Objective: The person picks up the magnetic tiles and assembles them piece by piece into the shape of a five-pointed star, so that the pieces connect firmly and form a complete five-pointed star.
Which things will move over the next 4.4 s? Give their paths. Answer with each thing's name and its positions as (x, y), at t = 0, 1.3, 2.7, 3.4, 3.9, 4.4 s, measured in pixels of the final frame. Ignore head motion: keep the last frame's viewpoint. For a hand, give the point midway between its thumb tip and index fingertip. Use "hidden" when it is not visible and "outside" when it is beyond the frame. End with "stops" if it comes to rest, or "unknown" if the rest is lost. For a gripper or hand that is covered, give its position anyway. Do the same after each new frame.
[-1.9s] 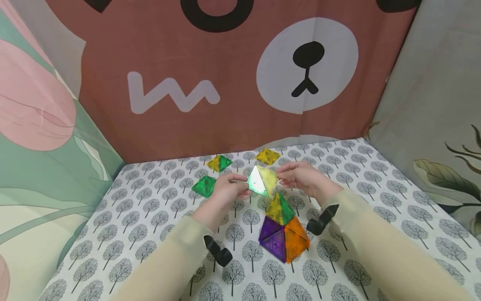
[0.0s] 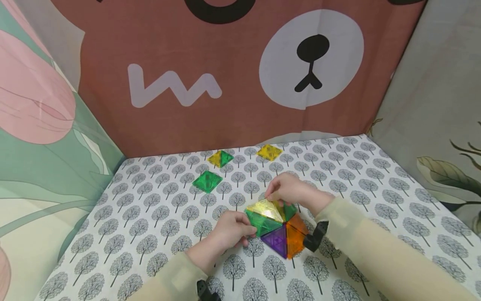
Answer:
purple and orange magnetic tile pyramid (star base): (285, 234) (285, 234) (284, 227) (279, 222) (274, 220) (272, 219)
green and yellow magnetic tile pair: (265, 217) (264, 222) (261, 223) (263, 232) stops
left hand: (257, 232) (257, 232) (258, 236) (269, 253) (275, 264) (236, 243)
right hand: (268, 199) (261, 202) (321, 220) (306, 199) (291, 193) (288, 183)

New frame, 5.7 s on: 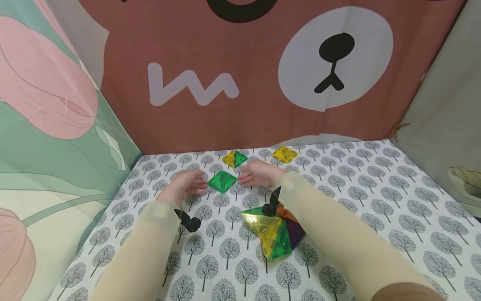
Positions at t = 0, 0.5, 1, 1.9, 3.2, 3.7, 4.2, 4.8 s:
green magnetic tile pair: (222, 181) (230, 187) (244, 188) (268, 187) (277, 201) stops
left hand: (204, 174) (218, 184) (232, 185) (254, 185) (267, 201) (266, 201) (261, 203) (258, 203)
right hand: (242, 170) (251, 174) (260, 181) (284, 184) (291, 199) (290, 201) (311, 211) (322, 223)

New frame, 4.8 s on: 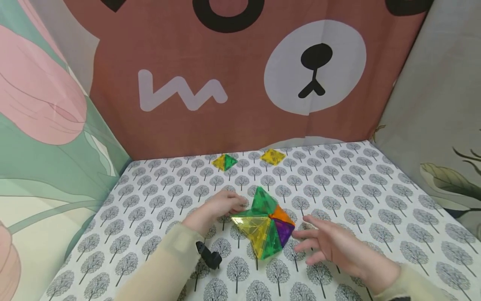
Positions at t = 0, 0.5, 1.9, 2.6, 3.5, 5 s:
purple and orange magnetic tile pyramid (star base): (274, 223) (270, 220) (260, 216) stops
green and yellow magnetic tile pair: (265, 238) (276, 237) (280, 223) stops
green magnetic tile pair: (263, 202) (250, 207) (241, 219) stops
green and yellow magnetic tile pair: (225, 162) (225, 162) (225, 162) (225, 162) (225, 162) (229, 180)
left hand: (248, 203) (237, 211) (238, 232) (234, 227) (202, 168) (218, 179)
right hand: (308, 218) (305, 200) (280, 184) (280, 183) (251, 163) (248, 171)

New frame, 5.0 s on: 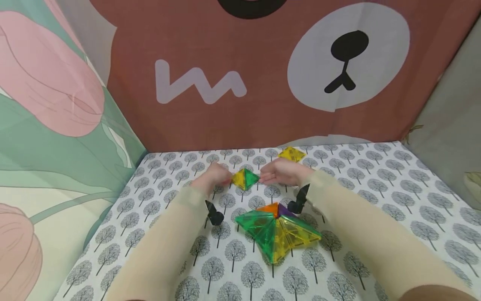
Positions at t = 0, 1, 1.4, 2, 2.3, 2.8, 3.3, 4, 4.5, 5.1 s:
green and yellow magnetic tile pair: (299, 229) (299, 229) (299, 229) (299, 229) (299, 229) (299, 229) (299, 229) (299, 229) (299, 227) (301, 216)
green magnetic tile pair: (256, 223) (256, 223) (256, 223) (256, 223) (256, 223) (256, 223) (256, 223) (256, 223) (254, 227) (265, 234)
green and yellow magnetic tile pair: (245, 179) (263, 190) (267, 196) (268, 199) (268, 199) (266, 201) (265, 202) (265, 202) (262, 203) (259, 211)
left hand: (233, 178) (251, 191) (254, 198) (257, 205) (258, 206) (257, 207) (258, 208) (257, 208) (254, 210) (252, 219)
right hand: (265, 170) (278, 184) (281, 189) (280, 192) (279, 194) (277, 198) (291, 196) (330, 243) (328, 237) (329, 214)

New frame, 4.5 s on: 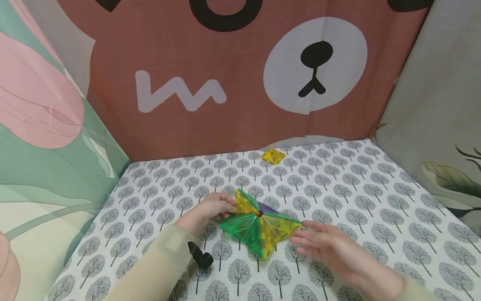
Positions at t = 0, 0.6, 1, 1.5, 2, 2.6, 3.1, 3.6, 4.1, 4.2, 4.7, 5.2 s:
green and yellow magnetic tile pair: (281, 222) (283, 212) stops
green magnetic tile pair: (239, 225) (250, 231) stops
yellow magnetic tile pair: (274, 156) (274, 156) (274, 156) (274, 156) (274, 156) (270, 155) (263, 165) (254, 174) (253, 179) (253, 180) (254, 183) (254, 186)
left hand: (238, 209) (237, 218) (237, 219) (221, 205) (214, 176) (222, 170) (223, 171) (236, 173) (240, 174) (240, 174) (238, 174) (241, 180)
right hand: (306, 228) (307, 208) (306, 207) (316, 198) (301, 158) (279, 155) (270, 165) (269, 179) (271, 175) (274, 174) (276, 174) (274, 178)

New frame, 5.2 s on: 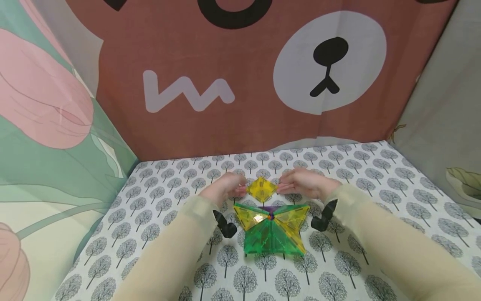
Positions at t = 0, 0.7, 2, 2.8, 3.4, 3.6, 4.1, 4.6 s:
yellow magnetic tile pair: (262, 189) (260, 191) (267, 193) (268, 196) (267, 199) stops
left hand: (248, 182) (249, 187) (254, 192) (257, 195) (257, 200) (258, 202) (258, 202) (246, 200)
right hand: (283, 181) (280, 184) (284, 193) (285, 195) (284, 200) (283, 201) (283, 202) (295, 197)

